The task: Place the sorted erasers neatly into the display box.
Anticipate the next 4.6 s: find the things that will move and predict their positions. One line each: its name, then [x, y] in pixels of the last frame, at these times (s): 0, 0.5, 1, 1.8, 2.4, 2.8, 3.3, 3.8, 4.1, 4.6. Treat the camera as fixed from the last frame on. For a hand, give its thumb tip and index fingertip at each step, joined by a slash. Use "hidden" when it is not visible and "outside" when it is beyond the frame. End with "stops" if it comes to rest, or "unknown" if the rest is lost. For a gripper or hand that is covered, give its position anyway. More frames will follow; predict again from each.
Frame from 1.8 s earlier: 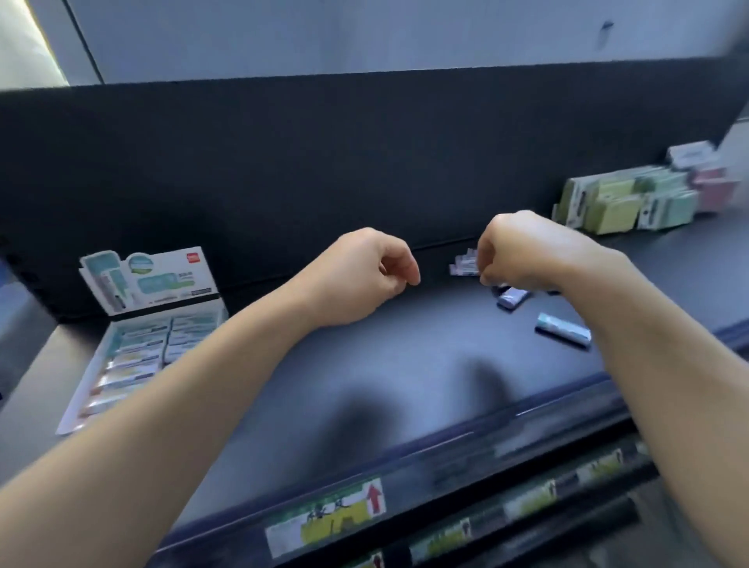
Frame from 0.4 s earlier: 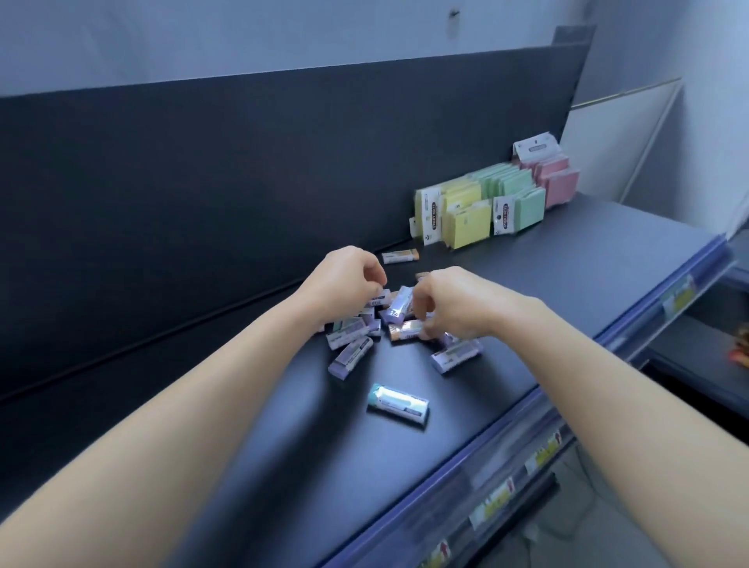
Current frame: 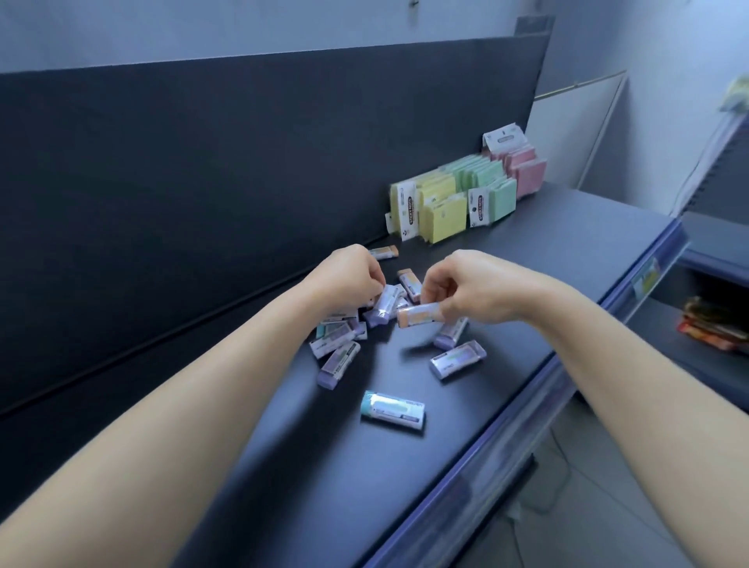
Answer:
orange eraser in white sleeve: [420, 315] [441, 269] [411, 242] outside outside outside outside outside stops
orange eraser in white sleeve: hidden hidden [352, 265] outside outside outside outside outside outside outside
left hand: [369, 284]/[386, 291] [377, 303]/[384, 301] [349, 276]/[359, 269] outside unknown
right hand: [434, 311]/[426, 310] [457, 265]/[450, 267] [430, 237]/[412, 240] outside outside outside outside outside outside outside

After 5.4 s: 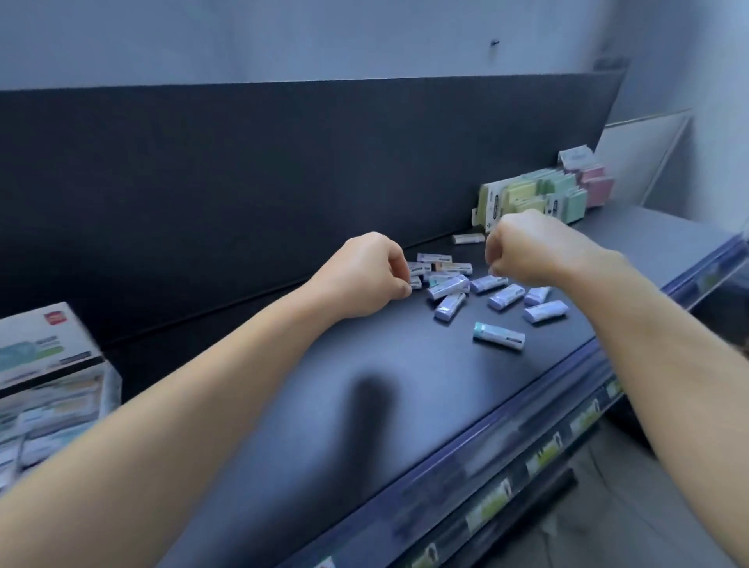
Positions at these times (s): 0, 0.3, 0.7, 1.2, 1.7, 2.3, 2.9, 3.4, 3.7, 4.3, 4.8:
orange eraser in white sleeve: hidden [505, 258] [509, 262] [492, 235] [369, 258] [63, 362] [43, 426] stops
orange eraser in white sleeve: [454, 267] [454, 267] [459, 268] [464, 239] [306, 275] outside outside [22, 453] [54, 462] [51, 471] [51, 471]
left hand: [409, 284]/[409, 284] [450, 253]/[458, 257] [457, 266]/[454, 260] [461, 243]/[459, 240] [315, 266]/[308, 251] outside outside outside [39, 457]/outside [55, 380]/[31, 400] [383, 303]/[374, 309]
right hand: [504, 264]/[491, 269] [534, 244]/[529, 246] [488, 257]/[517, 248] [486, 238]/[510, 238] [359, 263]/[367, 260] [73, 346]/[26, 349] [34, 410]/outside [31, 390]/[4, 413] [16, 378]/[3, 398] [103, 348]/[97, 360] [435, 287]/[429, 295]

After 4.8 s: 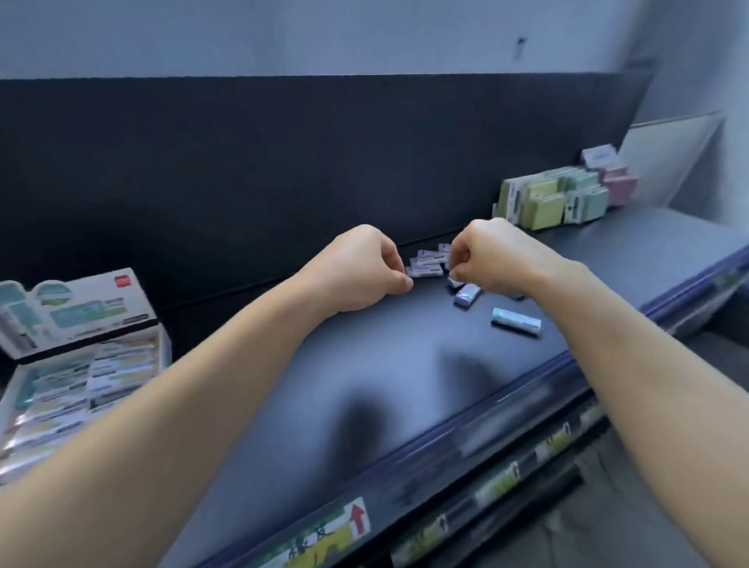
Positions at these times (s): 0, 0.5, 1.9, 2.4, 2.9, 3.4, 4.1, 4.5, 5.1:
orange eraser in white sleeve: [482, 231] [482, 231] [527, 228] [528, 217] [400, 253] [171, 335] [58, 332] [33, 353] [48, 367]
purple eraser in white sleeve: [507, 272] [507, 272] [511, 271] [501, 239] [355, 276] [98, 375] outside outside outside
left hand: [412, 281]/[404, 286] [472, 246]/[475, 250] [501, 270]/[497, 268] [492, 248]/[488, 244] [345, 291]/[351, 288] [94, 409]/[94, 401] outside outside outside
right hand: [458, 271]/[452, 278] [529, 231]/[519, 235] [512, 233]/[510, 220] [510, 214]/[513, 204] [375, 226]/[385, 227] [176, 317]/[172, 306] [58, 330]/[62, 308] [72, 339]/[55, 342] [65, 336]/[59, 326]

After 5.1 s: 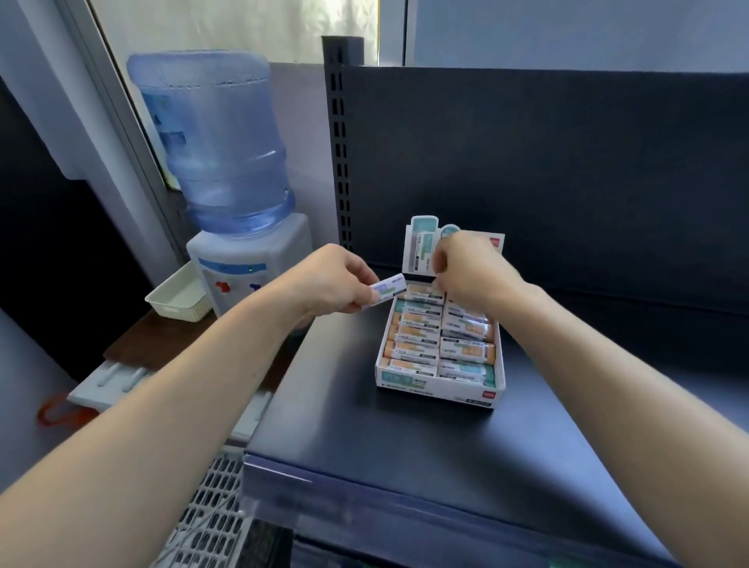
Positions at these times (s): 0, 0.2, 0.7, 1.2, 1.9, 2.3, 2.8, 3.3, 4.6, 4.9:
purple eraser in white sleeve: [387, 288] [389, 287] [422, 303] stops
teal eraser in white sleeve: outside outside outside outside outside outside outside outside outside [583, 309]
teal eraser in white sleeve: outside outside outside outside outside outside outside outside [695, 337] [523, 321]
left hand: [378, 294]/[382, 290] [381, 289]/[385, 287] [413, 296]/[409, 293] [429, 262]/[424, 270] outside outside outside outside [662, 343]/[672, 325] [493, 332]/[506, 319]
right hand: [440, 273]/[436, 264] [450, 260]/[441, 269] [459, 261]/[454, 269] [492, 274]/[483, 285] outside outside outside outside outside [585, 319]/[590, 317]

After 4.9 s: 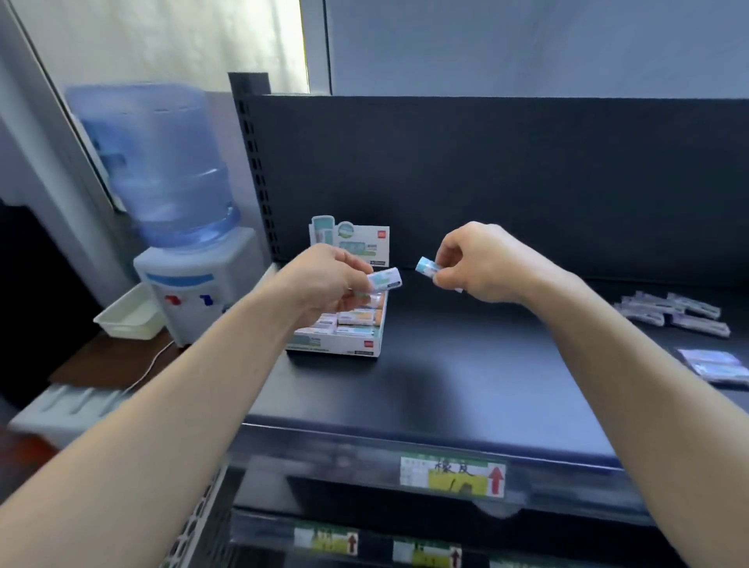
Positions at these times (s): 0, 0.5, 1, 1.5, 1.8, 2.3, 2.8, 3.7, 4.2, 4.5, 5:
teal eraser in white sleeve: [431, 269] [348, 279] [320, 282] [318, 295] [325, 292] stops
teal eraser in white sleeve: [383, 280] [306, 304] [304, 300] [317, 310] stops
purple eraser in white sleeve: [706, 365] [706, 365] [706, 365] [706, 365] [706, 365] [706, 365] [706, 365] [706, 365] [718, 383] [716, 365] [515, 303]
purple eraser in white sleeve: outside outside outside outside outside outside outside outside outside outside [586, 307]
left hand: [367, 293]/[372, 280] [295, 310]/[289, 293] [296, 304]/[280, 291] [308, 308]/[293, 305] [317, 304]/[301, 300] [301, 276]/[297, 271] [505, 281]/[502, 282] [719, 362]/[721, 371] [728, 379]/[714, 376] [739, 380]/[732, 369] [531, 310]/[522, 304]
right hand: [432, 277]/[437, 276] [352, 283]/[351, 268] [329, 280]/[325, 274] [324, 293]/[328, 288] [332, 262]/[328, 271] [344, 256]/[344, 264] [532, 298]/[531, 303] outside outside outside [583, 304]/[577, 290]

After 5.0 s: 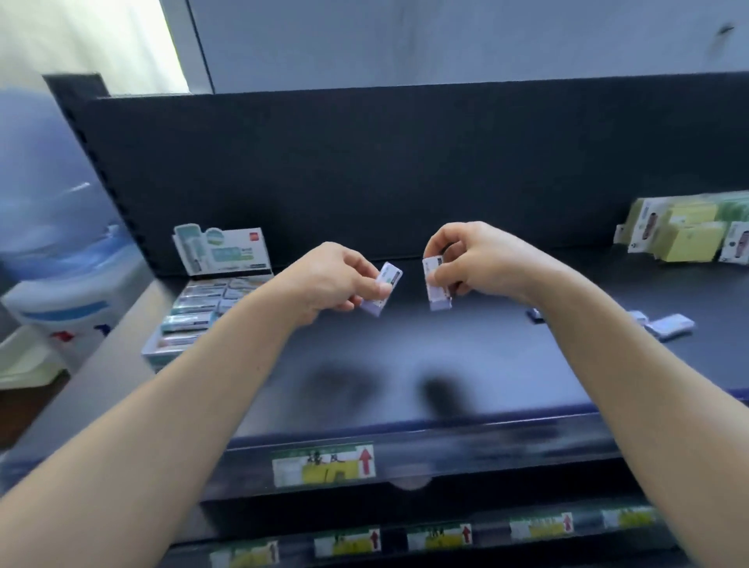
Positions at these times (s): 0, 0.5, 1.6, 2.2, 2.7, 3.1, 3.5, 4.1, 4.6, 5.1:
purple eraser in white sleeve: [380, 288] [169, 299] [183, 326] stops
purple eraser in white sleeve: [437, 282] [229, 282] [167, 332] [176, 341] stops
purple eraser in white sleeve: [565, 312] [565, 312] [565, 312] [565, 312] [565, 312] [554, 313] [548, 312] [363, 273] [206, 278] [208, 284]
purple eraser in white sleeve: [620, 322] [620, 322] [620, 322] [620, 322] [620, 322] [620, 322] [611, 315] [413, 265] [250, 258] [239, 273]
left hand: [391, 292]/[383, 288] [176, 301]/[181, 296] [154, 310]/[155, 311] [224, 289]/[228, 289] [454, 279]/[456, 281] [557, 305]/[558, 301] [553, 318]/[551, 314] [365, 285]/[365, 277] [202, 278]/[187, 270] [191, 277]/[190, 272]
right hand: [435, 280]/[427, 268] [243, 275]/[241, 264] [190, 332]/[188, 319] [258, 291]/[255, 295] [522, 275]/[512, 278] [645, 318]/[626, 307] [622, 327]/[612, 316] [411, 270]/[410, 267] [255, 246]/[247, 240] [241, 260]/[221, 267]

